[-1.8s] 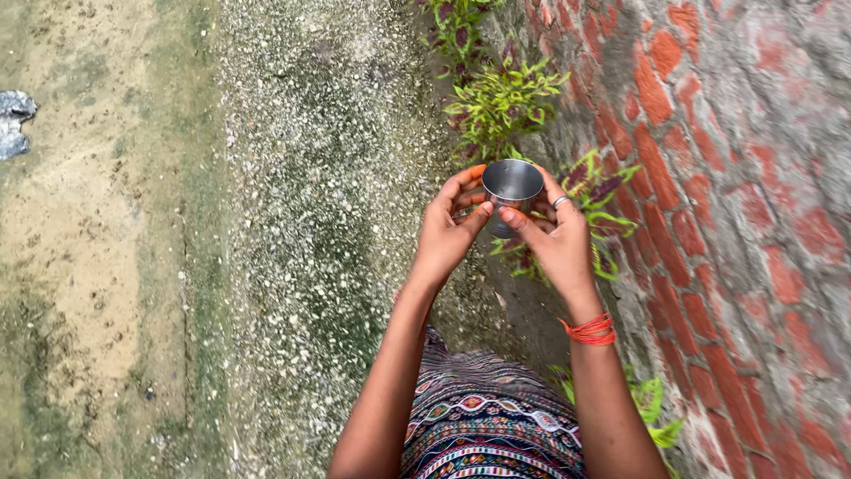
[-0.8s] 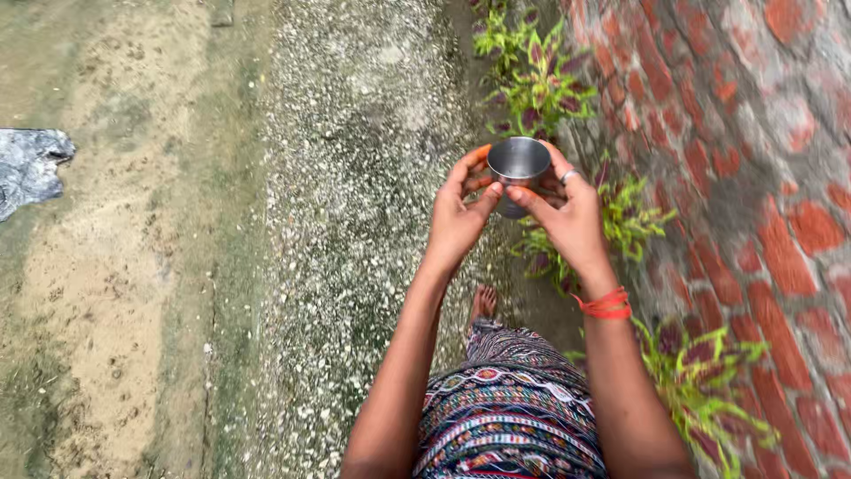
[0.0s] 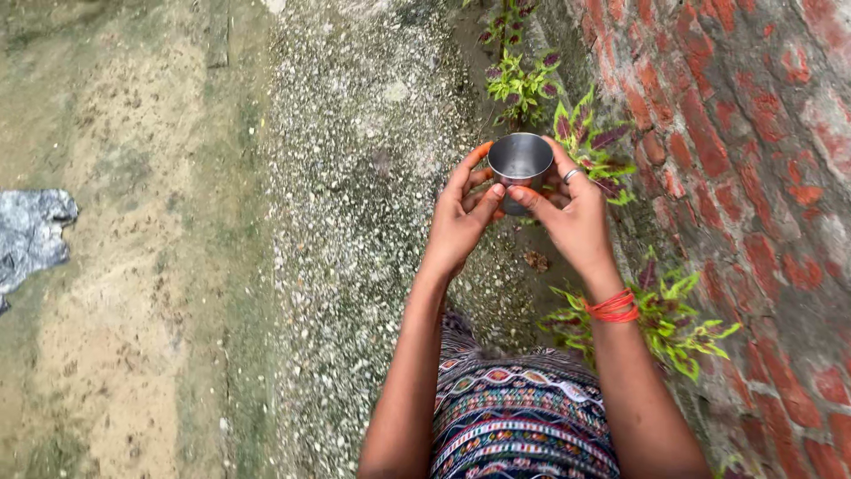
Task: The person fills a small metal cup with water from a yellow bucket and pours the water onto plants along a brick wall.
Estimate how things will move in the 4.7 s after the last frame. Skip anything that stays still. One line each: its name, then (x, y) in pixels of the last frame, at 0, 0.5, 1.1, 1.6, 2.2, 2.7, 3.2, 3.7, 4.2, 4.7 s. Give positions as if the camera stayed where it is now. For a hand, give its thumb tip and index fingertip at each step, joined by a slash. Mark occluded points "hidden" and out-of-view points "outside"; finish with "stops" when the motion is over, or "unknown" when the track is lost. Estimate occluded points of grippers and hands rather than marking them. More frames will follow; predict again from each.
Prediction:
small steel cup: (519, 168) (447, 42) outside outside outside outside outside outside outside outside
left hand: (499, 189)/(485, 145) (429, 57)/(425, 25) outside outside outside outside outside outside outside outside
right hand: (516, 193)/(543, 138) (443, 65)/(468, 17) outside outside outside outside outside outside outside outside

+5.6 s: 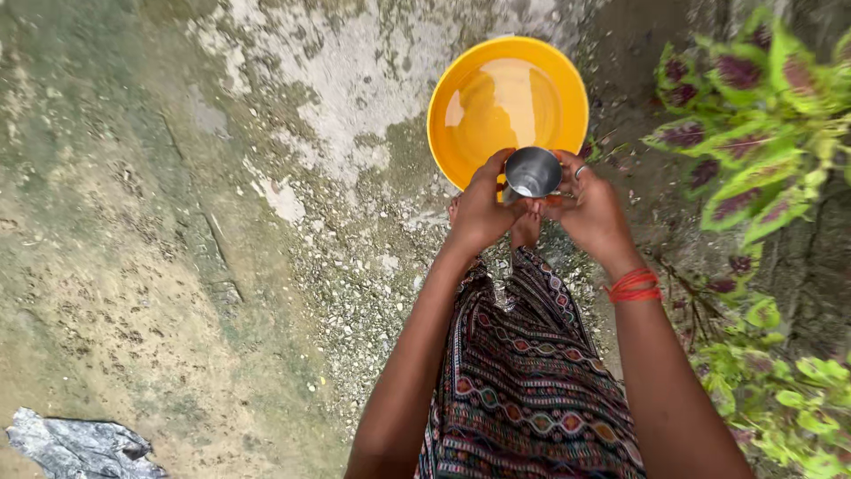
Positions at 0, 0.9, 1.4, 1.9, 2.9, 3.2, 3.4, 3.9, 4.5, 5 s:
small steel cup: (532, 174) (506, 149) (509, 145) (508, 146) (506, 146) (508, 144) (510, 144) (516, 146) (541, 147) (605, 198)
left hand: (530, 205)/(510, 150) (511, 170)/(495, 137) (513, 163)/(495, 132) (512, 160)/(498, 138) (511, 162)/(495, 136) (510, 161)/(496, 130) (511, 162)/(498, 128) (519, 167)/(504, 127) (540, 173)/(530, 117) (604, 220)/(608, 160)
right hand: (537, 205)/(547, 157) (507, 168)/(516, 139) (515, 163)/(524, 129) (522, 161)/(526, 137) (514, 163)/(521, 137) (516, 162)/(524, 137) (516, 162)/(527, 133) (523, 168)/(534, 136) (546, 175)/(569, 133) (595, 204)/(642, 160)

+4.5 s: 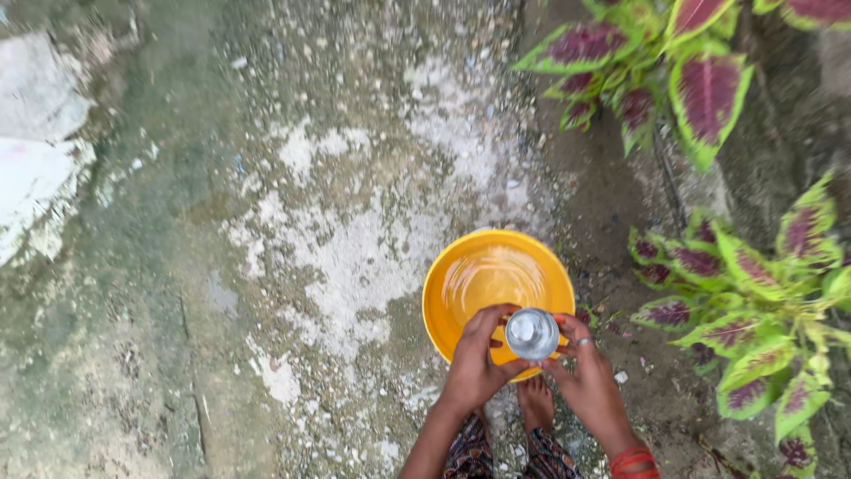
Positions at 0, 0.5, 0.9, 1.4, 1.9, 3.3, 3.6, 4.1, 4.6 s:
small steel cup: (532, 334) (607, 397) outside hidden hidden hidden hidden hidden hidden
left hand: (534, 364)/(515, 308) (609, 430)/(597, 358) outside unknown
right hand: (543, 360)/(558, 318) (599, 399)/(637, 350) outside unknown

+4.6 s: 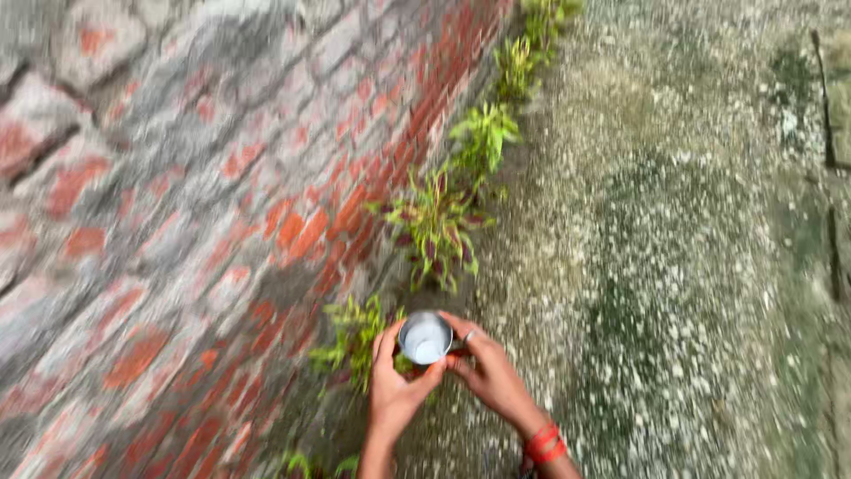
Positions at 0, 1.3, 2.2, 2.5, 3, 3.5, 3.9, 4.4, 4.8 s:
small steel cup: (425, 339) (519, 81) outside outside outside outside outside outside outside
left hand: (441, 362)/(407, 322) (531, 89)/(509, 73) (587, 1)/outside outside outside outside outside outside outside
right hand: (443, 361)/(441, 314) (529, 96)/(529, 72) outside outside outside outside outside outside outside

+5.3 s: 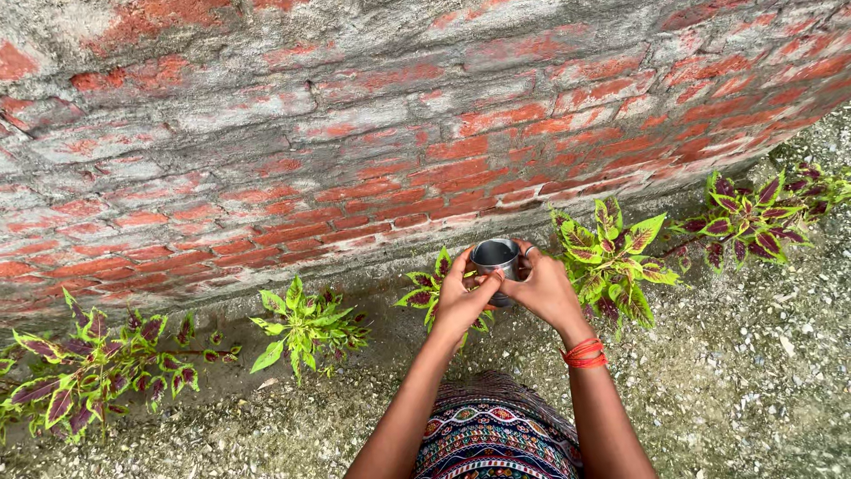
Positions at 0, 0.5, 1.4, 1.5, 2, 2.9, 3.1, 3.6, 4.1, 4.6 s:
left hand: (500, 275)/(482, 246) (493, 269)/(474, 243) (487, 266)/(468, 242) (486, 265)/(465, 242) (486, 261)/(471, 241) (487, 251)/(477, 233) (487, 253)/(475, 234) (487, 254)/(477, 236) (482, 259)/(471, 240) (481, 261)/(467, 242)
right hand: (499, 279)/(509, 244) (489, 276)/(505, 238) (488, 274)/(500, 236) (487, 274)/(499, 237) (485, 270)/(498, 237) (489, 262)/(504, 230) (489, 262)/(506, 230) (490, 264)/(506, 233) (484, 269)/(500, 238) (482, 270)/(497, 237)

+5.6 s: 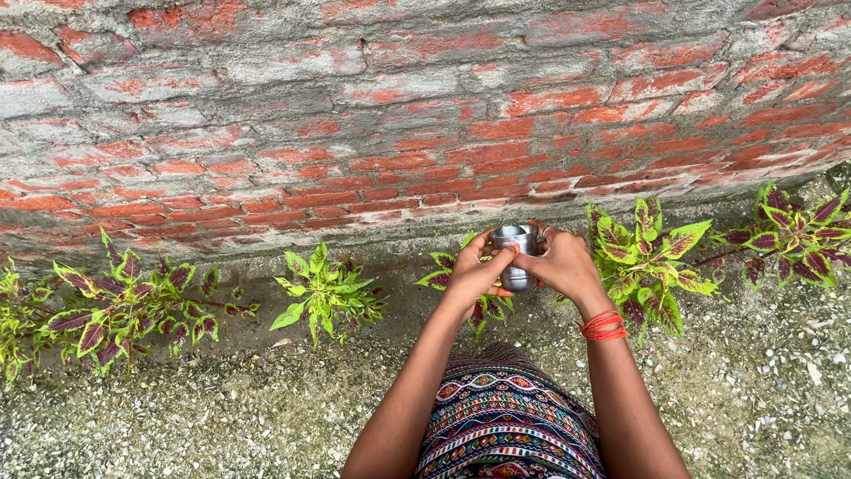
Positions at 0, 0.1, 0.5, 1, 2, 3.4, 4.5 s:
small steel cup: (515, 255) (514, 256) (514, 258) (515, 260) (516, 267) (517, 269) (520, 273)
left hand: (514, 248)/(503, 230) (514, 249)/(504, 233) (513, 252)/(501, 236) (513, 252)/(503, 238) (512, 255)/(509, 250) (512, 258)/(509, 252) (515, 262)/(512, 258)
right hand: (513, 259)/(535, 249) (514, 260)/(535, 250) (511, 262)/(532, 245) (512, 263)/(535, 230) stops

